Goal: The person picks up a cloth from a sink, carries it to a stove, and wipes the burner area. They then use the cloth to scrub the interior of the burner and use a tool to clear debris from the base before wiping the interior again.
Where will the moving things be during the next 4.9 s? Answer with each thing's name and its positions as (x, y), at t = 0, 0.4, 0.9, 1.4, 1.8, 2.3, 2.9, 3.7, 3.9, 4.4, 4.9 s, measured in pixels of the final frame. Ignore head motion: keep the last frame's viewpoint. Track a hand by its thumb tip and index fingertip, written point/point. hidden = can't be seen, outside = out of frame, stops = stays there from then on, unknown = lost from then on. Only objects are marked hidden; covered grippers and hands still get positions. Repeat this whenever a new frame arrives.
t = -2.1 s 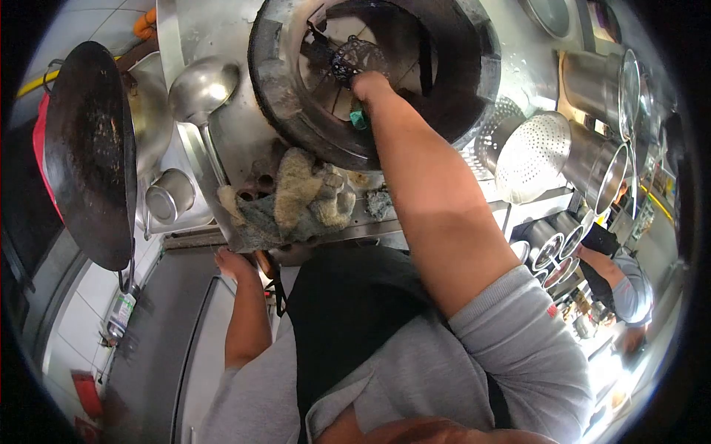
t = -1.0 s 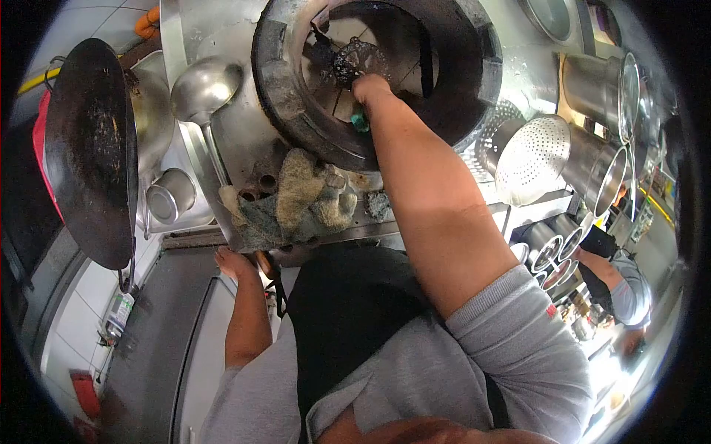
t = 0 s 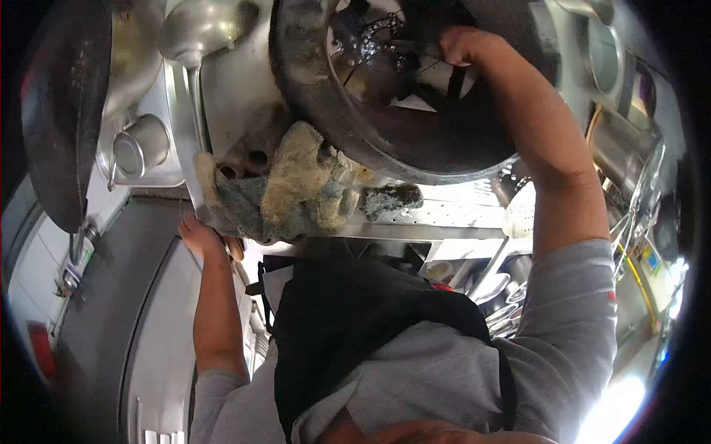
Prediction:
green-handled scraper tool: (480, 64) (485, 26) (484, 31) (487, 32) (492, 34) (498, 41) (500, 40) (505, 49) (506, 51) (489, 59) (504, 49)
right hand: (456, 56)/(454, 56) (432, 41)/(441, 34) (429, 40)/(436, 41) (430, 44)/(434, 39) (439, 46)/(438, 40) (446, 50)/(438, 43) (450, 49)/(447, 46) (442, 52)/(444, 50) (441, 55)/(444, 53) (420, 49)/(421, 51) (452, 54)/(448, 51)

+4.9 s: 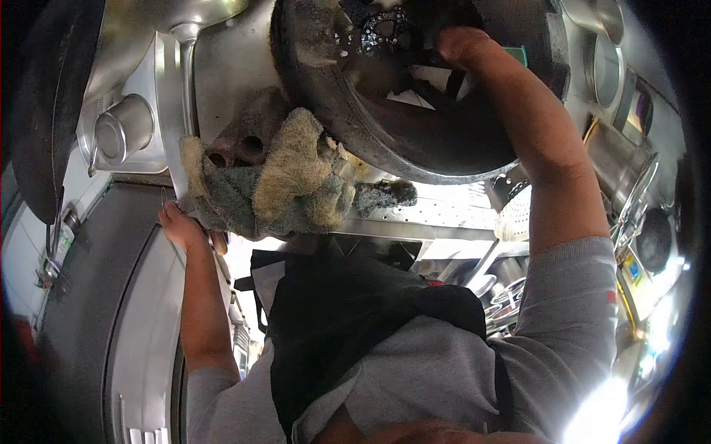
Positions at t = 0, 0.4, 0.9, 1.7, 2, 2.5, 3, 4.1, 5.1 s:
green-handled scraper tool: (511, 53) (513, 57) (513, 51) (514, 40) (513, 43) (514, 46) (514, 48) (508, 34) hidden
right hand: (458, 53)/(453, 50) (447, 49)/(448, 50) (444, 60)/(447, 57) (462, 46)/(462, 42) (456, 45)/(459, 43) (460, 35)/(462, 38) (454, 46)/(457, 44) (448, 42)/(448, 38) (480, 57)/(484, 52)

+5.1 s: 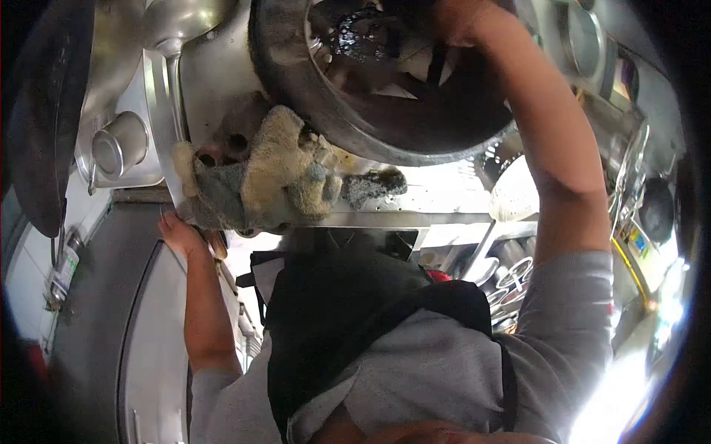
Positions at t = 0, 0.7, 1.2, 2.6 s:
green-handled scraper tool: hidden (468, 222) (448, 213) (448, 213)
small dark gray cloth: (373, 185) (373, 185) (372, 185) (413, 49)
right hand: (447, 39)/(452, 35) (444, 234)/(468, 221) (400, 210)/(400, 203) (403, 41)/(413, 38)

